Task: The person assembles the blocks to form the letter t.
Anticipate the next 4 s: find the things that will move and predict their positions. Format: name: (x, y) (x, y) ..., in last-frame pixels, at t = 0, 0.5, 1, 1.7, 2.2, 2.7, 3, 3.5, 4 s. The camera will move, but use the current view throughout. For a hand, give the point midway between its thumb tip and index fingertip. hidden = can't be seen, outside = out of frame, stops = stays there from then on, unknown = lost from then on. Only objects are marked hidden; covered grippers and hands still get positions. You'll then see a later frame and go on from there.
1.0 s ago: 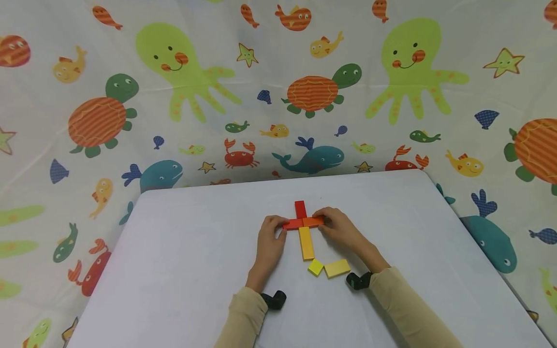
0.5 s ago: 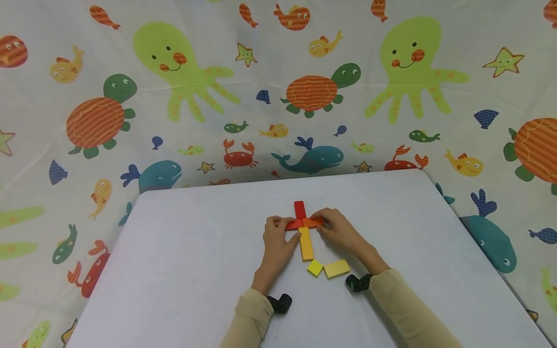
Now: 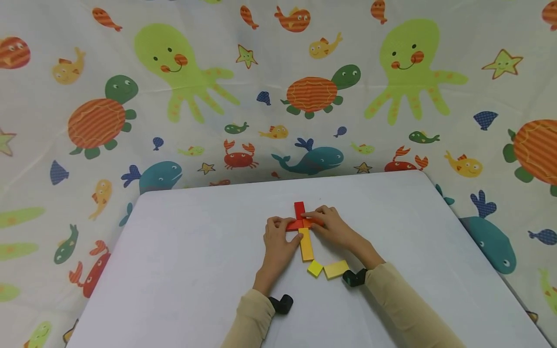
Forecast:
left hand: (294, 229) (293, 227) (291, 238) (307, 270) (312, 273) stops
right hand: (301, 223) (301, 223) (308, 221) (321, 241) (323, 266) (324, 273) stops

